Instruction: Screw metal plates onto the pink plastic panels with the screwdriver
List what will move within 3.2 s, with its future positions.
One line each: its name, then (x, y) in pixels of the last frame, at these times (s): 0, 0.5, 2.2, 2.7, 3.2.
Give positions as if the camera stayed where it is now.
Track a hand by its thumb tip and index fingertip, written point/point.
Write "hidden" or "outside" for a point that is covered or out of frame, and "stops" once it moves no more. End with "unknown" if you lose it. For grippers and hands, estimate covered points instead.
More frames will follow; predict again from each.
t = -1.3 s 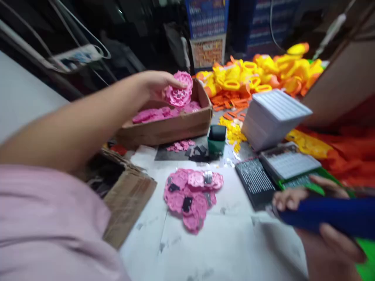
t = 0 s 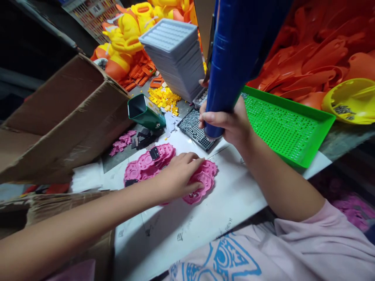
blue electric screwdriver: (240, 55) (236, 60) (231, 78) (230, 80) (229, 82)
pink plastic panel: (201, 181) (204, 178) (204, 172) stops
pink plastic panel: hidden hidden (208, 198) (201, 192) (201, 192)
pink plastic panel: hidden hidden hidden (185, 205) (203, 228)
left hand: (200, 185)/(204, 163) (207, 195)/(200, 164) (198, 199)/(210, 190) (210, 230)/(214, 225) (195, 214)/(209, 207)
right hand: (202, 117)/(210, 94) (203, 117)/(206, 88) (201, 116)/(203, 77) unknown

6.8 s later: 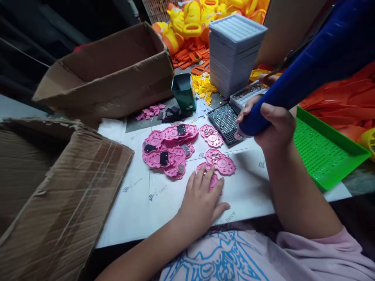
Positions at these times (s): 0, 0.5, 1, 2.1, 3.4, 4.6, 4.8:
blue electric screwdriver: (311, 69) (296, 86) (269, 108) (291, 87) (308, 74) (296, 82) (293, 83)
pink plastic panel: hidden hidden (190, 180) (199, 181) stops
left hand: (229, 204)/(224, 180) (233, 196)/(228, 166) (234, 208)/(234, 174) (175, 114)/(177, 117) (163, 102)/(163, 104) (209, 171)/(212, 170) (210, 171)/(213, 164)
right hand: (259, 106)/(264, 85) (268, 102)/(277, 76) (267, 103)/(277, 75) (265, 103)/(271, 73) (267, 100)/(273, 77) (267, 97)/(276, 81) (267, 96)/(279, 72)

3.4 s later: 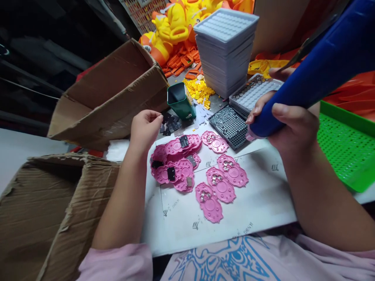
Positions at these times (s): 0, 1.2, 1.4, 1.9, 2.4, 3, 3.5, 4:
blue electric screwdriver: (316, 74) (302, 87) (298, 88) (291, 97) (289, 98) (289, 99) (279, 108) (265, 114)
small black metal plate: hidden (220, 177) (220, 178) (217, 183) (216, 183) (225, 180) (224, 179) (221, 177)
left hand: (162, 118)/(163, 119) (219, 182)/(221, 180) (219, 182)/(221, 174) (211, 176)/(220, 180) (219, 187)/(215, 178) (226, 187)/(221, 182) (223, 183)/(221, 181) (220, 182)/(222, 181)
right hand: (269, 110)/(273, 79) (268, 107)/(276, 85) (269, 106)/(279, 75) (266, 113)/(272, 80) (263, 112)/(270, 80) (264, 113)/(272, 81) (265, 111)/(268, 83) (257, 110)/(265, 102)

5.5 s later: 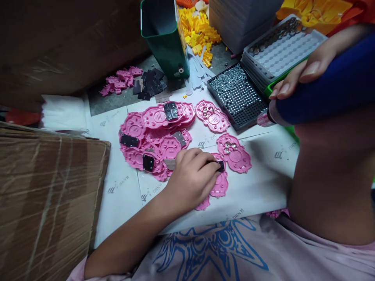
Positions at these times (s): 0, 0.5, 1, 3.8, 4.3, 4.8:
blue electric screwdriver: (337, 87) (359, 72) hidden hidden hidden hidden
small black metal plate: (219, 166) (217, 166) (216, 165) (213, 156) stops
left hand: (218, 170)/(218, 169) (215, 168)/(215, 173) (212, 168)/(215, 173) (209, 162)/(210, 165) (211, 160)/(211, 166) (213, 161)/(211, 168)

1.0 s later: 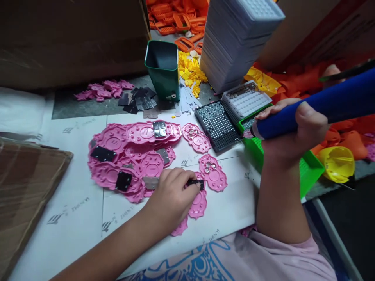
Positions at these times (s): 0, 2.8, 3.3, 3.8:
small black metal plate: (197, 184) (195, 175) stops
left hand: (194, 187)/(195, 192) (191, 181)/(192, 184) (193, 178)/(192, 185) (195, 180)/(192, 187)

